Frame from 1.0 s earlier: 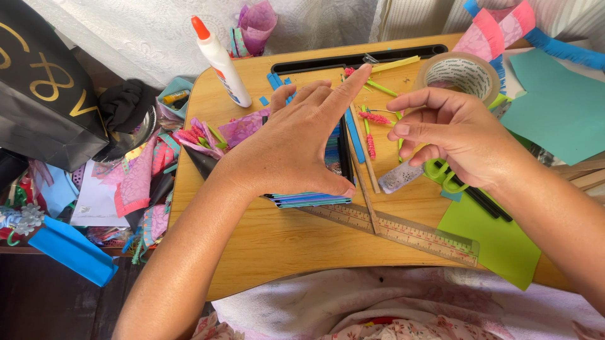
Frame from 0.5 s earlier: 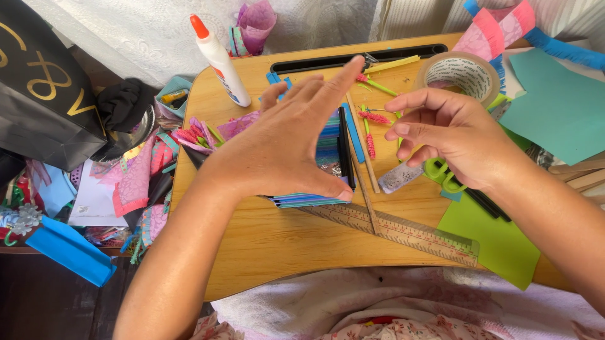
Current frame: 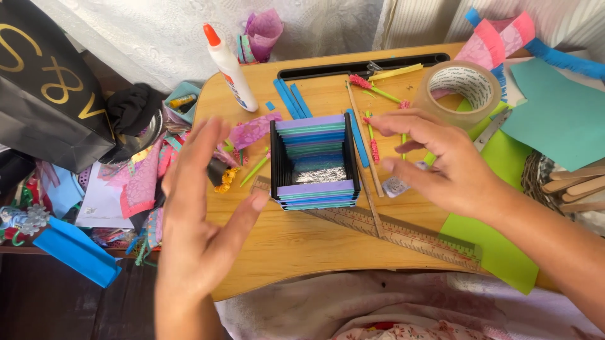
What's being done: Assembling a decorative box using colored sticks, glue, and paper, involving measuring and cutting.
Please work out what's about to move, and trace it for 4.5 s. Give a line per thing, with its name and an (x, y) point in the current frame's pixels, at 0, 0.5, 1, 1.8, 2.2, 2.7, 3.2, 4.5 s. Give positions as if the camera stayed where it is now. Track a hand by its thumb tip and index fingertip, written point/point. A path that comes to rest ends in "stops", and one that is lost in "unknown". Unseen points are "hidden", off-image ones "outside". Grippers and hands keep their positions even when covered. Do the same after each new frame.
left hand: (264, 203)/(220, 125) (264, 246)/(220, 218) (263, 247)/(218, 218) (267, 249)/(213, 220) (269, 251)/(213, 220) (269, 251)/(213, 220) (269, 243)/(237, 217) (345, 262)/(315, 247)
right hand: (387, 170)/(373, 123) (368, 228)/(352, 87) (355, 220)/(343, 86) (355, 207)/(344, 84) (356, 206)/(345, 84) (364, 217)/(355, 85) (449, 141)/(401, 93) (334, 58)/(306, 103)

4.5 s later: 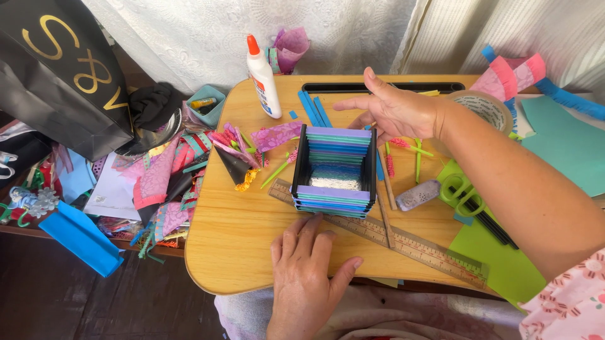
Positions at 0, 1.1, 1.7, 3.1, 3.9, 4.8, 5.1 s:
left hand: (359, 259)/(332, 242) (297, 236)/(299, 220) (279, 218)/(294, 211) (297, 260)/(300, 247) (352, 255)/(351, 248) (357, 252)/(358, 247) (365, 252)/(369, 235)
right hand: (370, 68)/(332, 108) (389, 90)/(354, 117) (401, 106)/(371, 124) (449, 204)/(426, 170) (418, 272)/(422, 238) (419, 267)/(422, 240) (419, 267)/(422, 241)

